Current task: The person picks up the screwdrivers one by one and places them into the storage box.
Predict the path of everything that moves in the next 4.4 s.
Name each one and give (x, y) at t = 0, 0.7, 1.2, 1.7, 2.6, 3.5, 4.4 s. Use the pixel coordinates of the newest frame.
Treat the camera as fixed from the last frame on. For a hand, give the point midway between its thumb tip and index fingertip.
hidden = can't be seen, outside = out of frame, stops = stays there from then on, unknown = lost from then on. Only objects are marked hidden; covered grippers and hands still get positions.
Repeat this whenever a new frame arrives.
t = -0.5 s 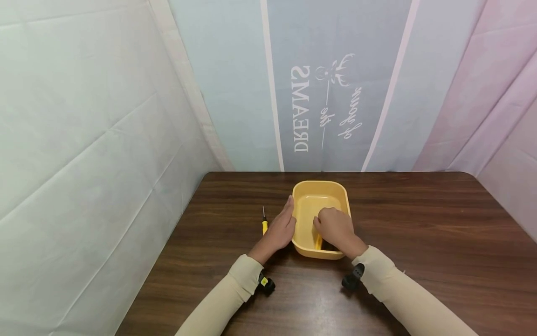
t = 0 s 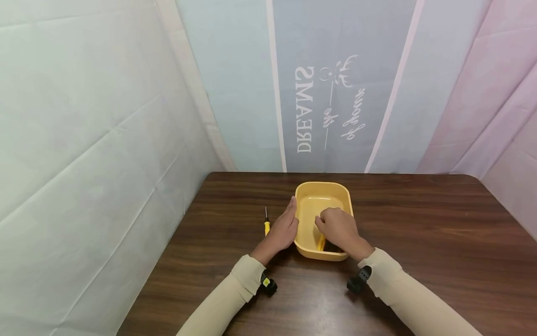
right hand: (326, 226) (330, 226) (337, 224) (344, 227) (360, 238) (371, 250) (380, 260)

